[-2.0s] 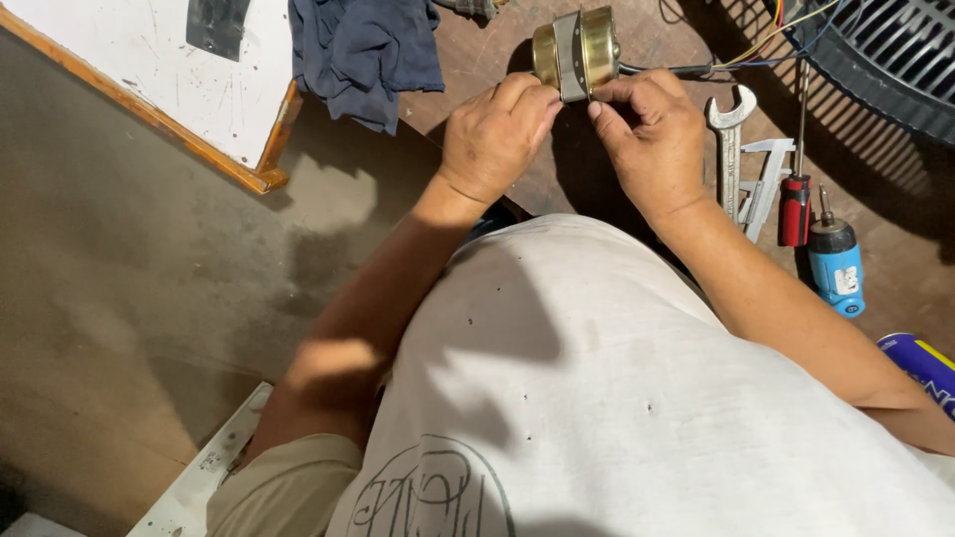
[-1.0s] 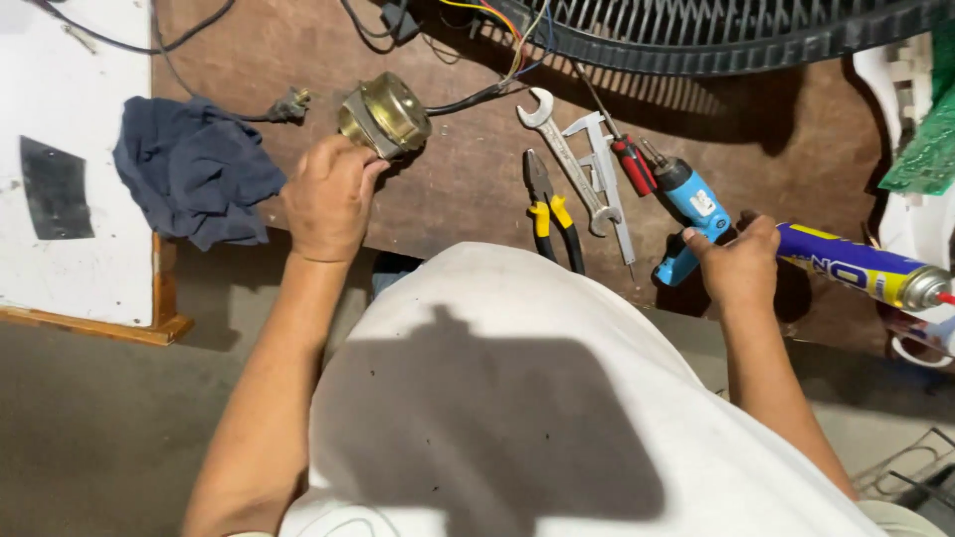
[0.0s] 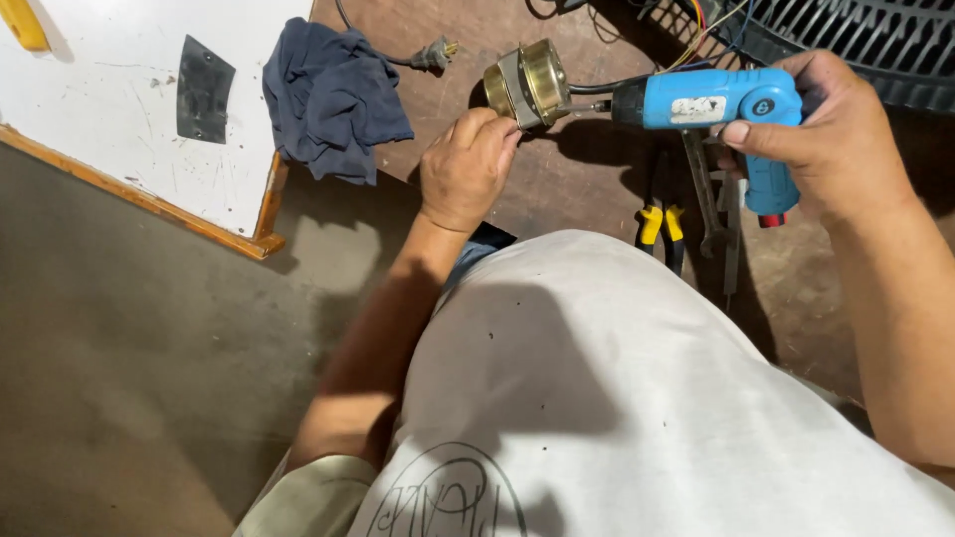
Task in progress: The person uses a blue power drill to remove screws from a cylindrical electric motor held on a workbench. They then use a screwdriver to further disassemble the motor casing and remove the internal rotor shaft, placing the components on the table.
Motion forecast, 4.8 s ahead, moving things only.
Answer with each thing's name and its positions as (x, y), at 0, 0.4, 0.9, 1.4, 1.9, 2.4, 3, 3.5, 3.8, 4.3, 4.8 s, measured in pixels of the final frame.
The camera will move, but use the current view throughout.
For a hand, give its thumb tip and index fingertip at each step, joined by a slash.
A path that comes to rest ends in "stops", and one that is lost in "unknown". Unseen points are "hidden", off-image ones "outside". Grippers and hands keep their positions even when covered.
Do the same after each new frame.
brass cylindrical electric motor: (527, 85) (526, 85) (526, 85) (527, 88) (527, 87) (527, 88) (528, 88) (530, 86) (532, 77) (548, 79) (554, 83)
blue power drill: (724, 101) (720, 95) (714, 94) (711, 67) (708, 67) (707, 68) (707, 65) (710, 63) (761, 124) (883, 286) (870, 268)
left hand: (514, 131)/(510, 123) (514, 133)/(511, 125) (514, 135)/(510, 127) (515, 133)/(511, 130) (516, 133)/(512, 132) (519, 132)/(513, 134) (522, 133)/(513, 138) (522, 135)/(515, 137) (520, 140)/(511, 127) (499, 100)/(489, 84) (551, 134)/(542, 44)
right hand: (726, 136)/(773, 94) (723, 132)/(768, 91) (721, 132)/(740, 84) (729, 84)/(724, 58) (725, 81)/(722, 60) (722, 76)/(724, 61) (721, 72)/(718, 72) (728, 73)/(728, 64) (788, 138)/(773, 123) (918, 300)/(851, 293) (840, 281)/(896, 291)

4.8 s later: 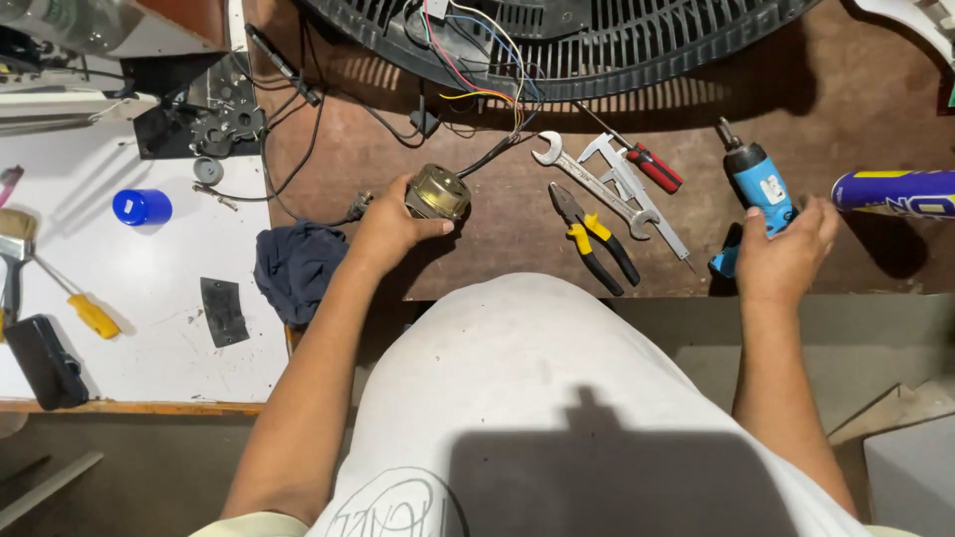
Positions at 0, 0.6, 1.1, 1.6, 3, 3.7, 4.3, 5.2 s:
brass cylindrical electric motor: (439, 195) (461, 239) (461, 221) (450, 222) (456, 221) stops
blue power drill: (764, 194) (747, 206) stops
red-handled screwdriver: (633, 151) (633, 151) (622, 159) (667, 176) (556, 245) (556, 243) (548, 235) (560, 236)
left hand: (452, 229)/(421, 175) (448, 268)/(449, 195) (453, 262)/(450, 186) (438, 214)/(438, 192) (456, 208)/(447, 189) stops
right hand: (757, 214)/(807, 198) (471, 228)/(481, 215) (617, 174)/(631, 155) (660, 185)/(677, 170) (561, 263)/(555, 241) (558, 262)/(551, 237) (551, 257)/(541, 233) (561, 241)/(546, 236)

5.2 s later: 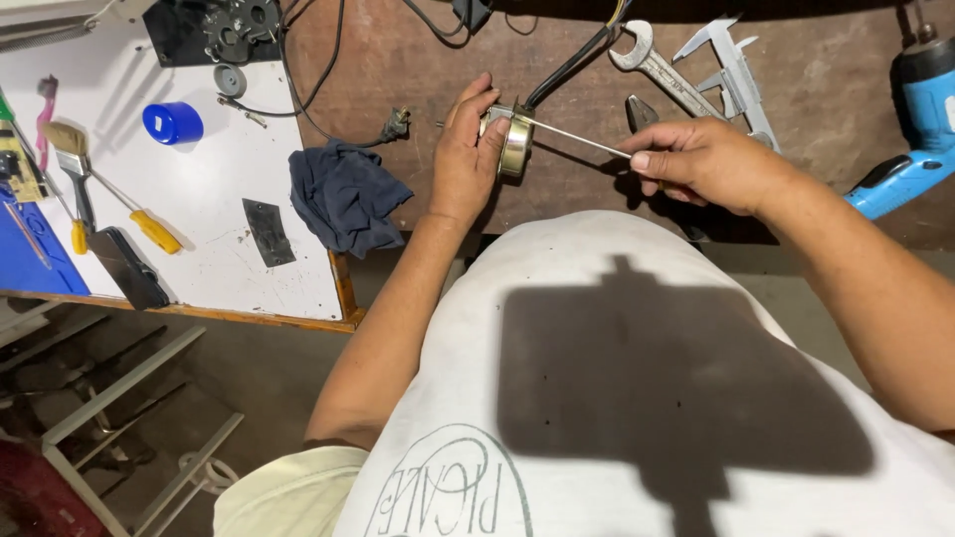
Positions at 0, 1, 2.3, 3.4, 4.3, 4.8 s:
brass cylindrical electric motor: (506, 142) (496, 120) (487, 102) (491, 111) (512, 161) (514, 159)
red-handled screwdriver: (636, 158) (666, 193) (616, 147) (607, 155) (574, 118) (541, 125)
left hand: (502, 121)/(499, 91) (519, 157)/(458, 75) (469, 87)/(464, 49) (471, 100)/(462, 59) (455, 138)/(454, 109) (472, 158)/(469, 187)
right hand: (635, 164)/(617, 154) (662, 209)/(653, 187) (635, 165)/(618, 140) (615, 175)/(602, 148) (548, 163)/(556, 89) (532, 163)/(516, 117)

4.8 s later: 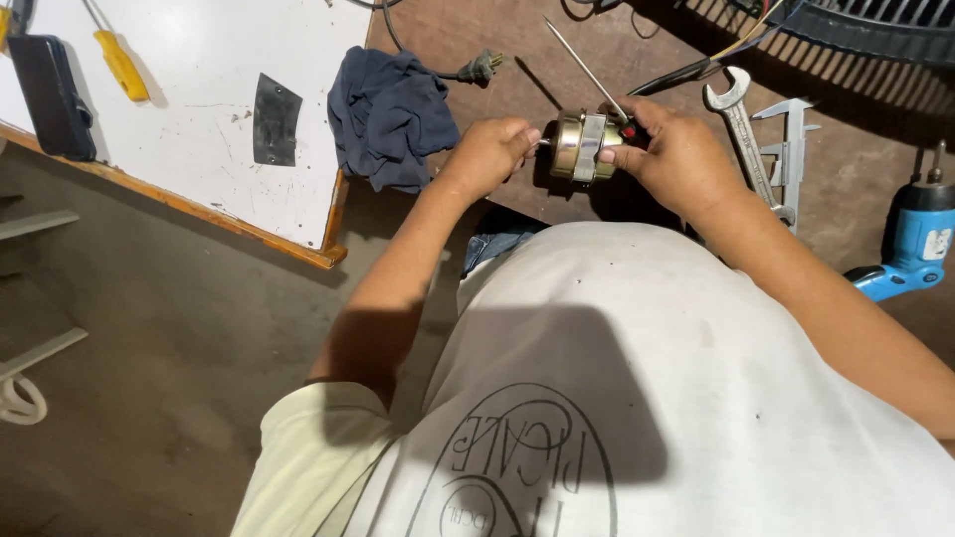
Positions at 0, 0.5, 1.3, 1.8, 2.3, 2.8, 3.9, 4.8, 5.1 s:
brass cylindrical electric motor: (583, 148) (579, 150) (568, 146) (583, 142) (595, 140) (591, 148) (578, 148) (590, 131) (607, 103)
red-handled screwdriver: (625, 125) (630, 111) (521, 236) (540, 233) (525, 205) (644, 256) (663, 136) stops
left hand: (536, 132)/(521, 159) (504, 124)/(490, 155) (488, 207)/(525, 207) unknown
right hand: (605, 157)/(606, 108) (619, 126)/(630, 118) (546, 302)/(532, 293) (535, 290)/(529, 283) (532, 273)/(529, 271) (597, 281)/(585, 274) (570, 160)/(610, 139) (578, 140)/(619, 130) (602, 121)/(647, 109)

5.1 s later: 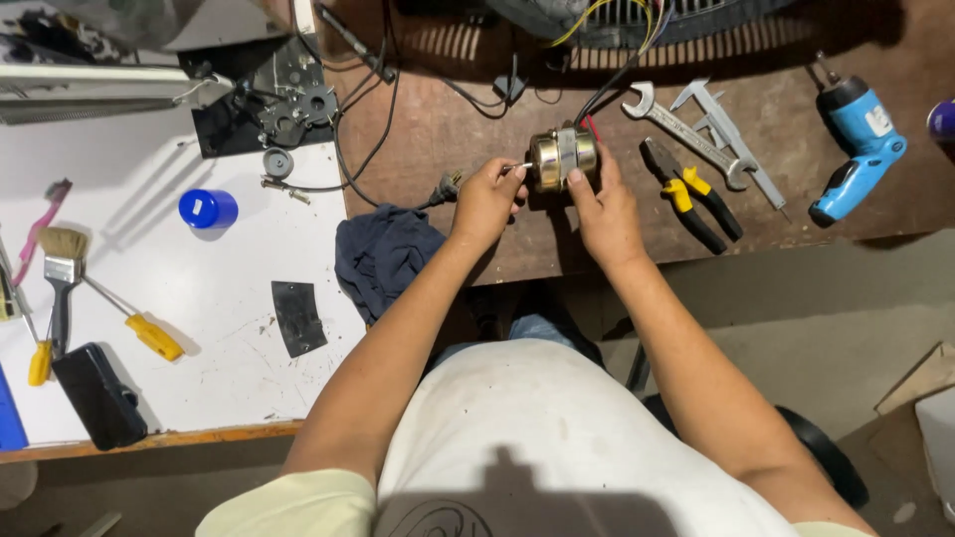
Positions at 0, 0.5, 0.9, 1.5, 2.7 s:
small black capacitor: (509, 87) (509, 87) (509, 87) (509, 87) (511, 111)
left hand: (521, 168)/(526, 171) (473, 217)/(469, 209) (447, 214)/(443, 215) (423, 199)/(441, 228) (406, 180)/(438, 222)
right hand: (571, 171)/(597, 146) (619, 203)/(637, 166) (648, 186)/(666, 189) (660, 182)/(679, 176) (506, 134)/(525, 103)

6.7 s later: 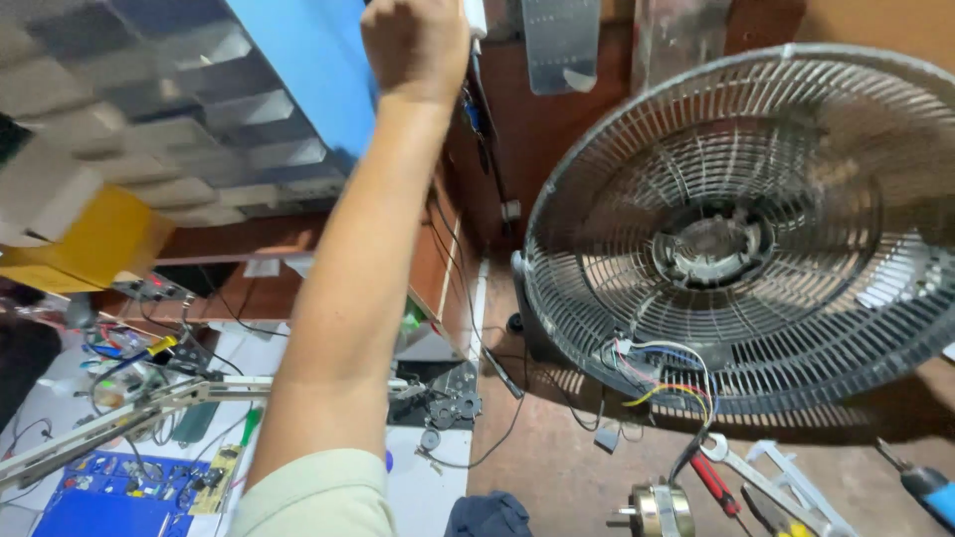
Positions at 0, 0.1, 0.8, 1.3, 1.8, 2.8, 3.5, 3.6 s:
brass cylindrical electric motor: (661, 512) (661, 512) (661, 512) (651, 487) (635, 486) (625, 477) stops
left hand: (429, 12)/(436, 24) (478, 96)/(483, 106) unknown

